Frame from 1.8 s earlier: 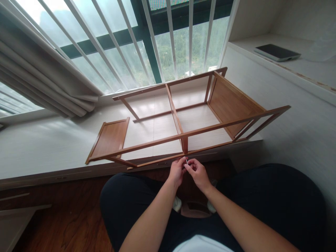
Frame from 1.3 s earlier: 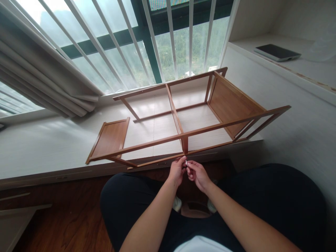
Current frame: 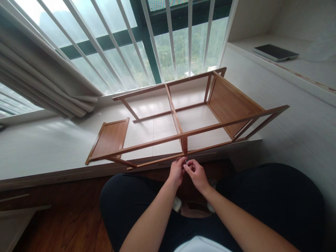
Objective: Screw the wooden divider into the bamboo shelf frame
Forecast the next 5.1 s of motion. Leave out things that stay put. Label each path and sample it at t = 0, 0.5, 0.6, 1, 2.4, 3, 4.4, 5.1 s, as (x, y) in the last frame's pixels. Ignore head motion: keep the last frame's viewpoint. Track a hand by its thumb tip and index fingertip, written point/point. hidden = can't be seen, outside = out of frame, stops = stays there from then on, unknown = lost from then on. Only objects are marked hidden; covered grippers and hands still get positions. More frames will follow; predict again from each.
right hand: (185, 166)/(187, 166) (186, 164)/(186, 166) (187, 164)/(185, 167) (186, 164)/(185, 167) (188, 162)/(187, 167) (187, 164)/(187, 168) (188, 164)/(187, 169) (191, 161)/(187, 167)

